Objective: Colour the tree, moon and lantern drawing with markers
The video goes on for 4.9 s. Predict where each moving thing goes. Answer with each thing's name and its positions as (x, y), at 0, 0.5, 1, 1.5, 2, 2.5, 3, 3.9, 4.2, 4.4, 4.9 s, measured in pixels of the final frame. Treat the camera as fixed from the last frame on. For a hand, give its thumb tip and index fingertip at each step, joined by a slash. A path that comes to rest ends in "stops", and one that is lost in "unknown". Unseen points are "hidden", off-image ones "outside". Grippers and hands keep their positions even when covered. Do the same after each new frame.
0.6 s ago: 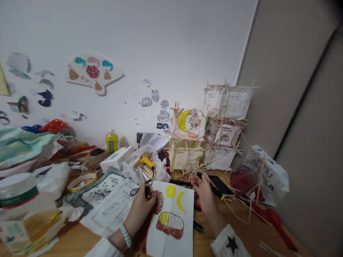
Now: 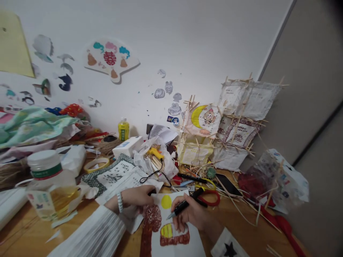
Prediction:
tree, moon and lantern drawing: (171, 228) (174, 233) (166, 218) (165, 222) stops
black marker with yellow end: (185, 204) (186, 197) (191, 197) (188, 204) stops
black marker cap: (152, 192) (165, 195) (162, 189) (162, 194) stops
left hand: (153, 204)/(158, 198) (169, 213)/(169, 200) (161, 198)/(164, 193) (164, 210)/(164, 197) (164, 211)/(164, 197) (164, 211)/(164, 198) stops
right hand: (183, 193)/(171, 210) (183, 192)/(174, 202) (175, 202)/(173, 202) (173, 207)/(173, 210) stops

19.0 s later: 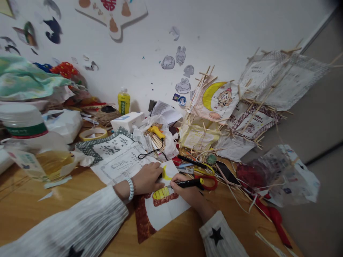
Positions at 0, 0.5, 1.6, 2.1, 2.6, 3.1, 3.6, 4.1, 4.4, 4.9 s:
tree, moon and lantern drawing: (161, 199) (161, 199) (188, 168) (180, 171) (171, 193) (175, 194) (174, 202) (175, 205) stops
black marker with yellow end: (188, 183) (189, 183) hidden (219, 178) (195, 187) (205, 178) (185, 179) (183, 183) stops
black marker cap: (160, 176) (160, 176) (154, 162) (153, 157) (160, 166) (157, 167) (162, 172) (163, 176) (163, 177) (163, 178)
left hand: (163, 185)/(161, 177) (163, 185)/(161, 178) (164, 170)/(159, 167) (160, 166)/(156, 161) (162, 180)/(160, 171) (160, 174)/(162, 170) (164, 179)/(165, 175) (164, 192)/(167, 180) stops

